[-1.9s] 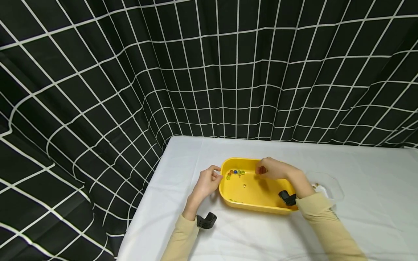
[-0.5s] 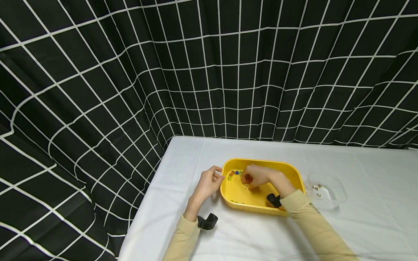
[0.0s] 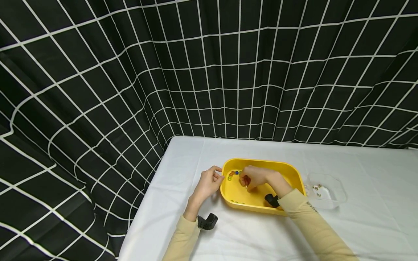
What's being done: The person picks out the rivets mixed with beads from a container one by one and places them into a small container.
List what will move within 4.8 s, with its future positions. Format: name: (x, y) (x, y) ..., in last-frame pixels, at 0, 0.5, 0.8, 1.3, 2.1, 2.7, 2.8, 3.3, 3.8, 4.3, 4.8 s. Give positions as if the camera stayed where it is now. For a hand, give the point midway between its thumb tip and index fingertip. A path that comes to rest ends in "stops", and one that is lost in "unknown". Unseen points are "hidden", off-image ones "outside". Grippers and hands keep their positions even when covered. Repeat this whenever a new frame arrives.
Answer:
small metal rivet: (247, 188) (248, 189) hidden hidden (267, 184) (273, 181) (274, 180) (282, 178) (289, 178) (298, 177) (305, 178)
right hand: (251, 188) (252, 190) (254, 190) (258, 188) (273, 183) (280, 180) (282, 180) (289, 179) (295, 178) (305, 178) (310, 178)

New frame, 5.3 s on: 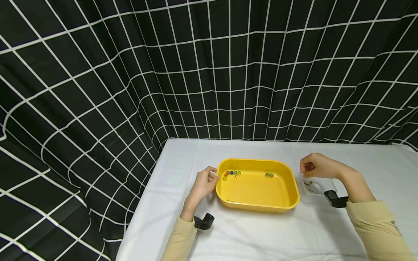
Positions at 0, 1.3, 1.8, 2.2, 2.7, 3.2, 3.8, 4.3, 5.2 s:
small metal rivet: (303, 175) (311, 181) hidden hidden hidden hidden hidden hidden hidden
right hand: (308, 176) (316, 182) (314, 180) (306, 176) (292, 173) (279, 171) (265, 174) (254, 174) (242, 178)

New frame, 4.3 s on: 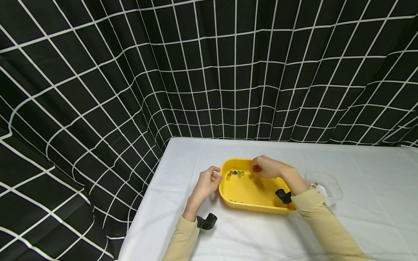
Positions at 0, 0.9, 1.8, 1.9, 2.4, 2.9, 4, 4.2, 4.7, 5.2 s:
small metal rivet: (239, 177) (239, 177) hidden hidden hidden hidden (248, 184) (251, 183) (261, 182) hidden
right hand: (258, 175) (246, 178) (243, 178) (244, 178) (244, 179) (248, 182) (255, 181) (258, 180) (266, 178) (275, 177)

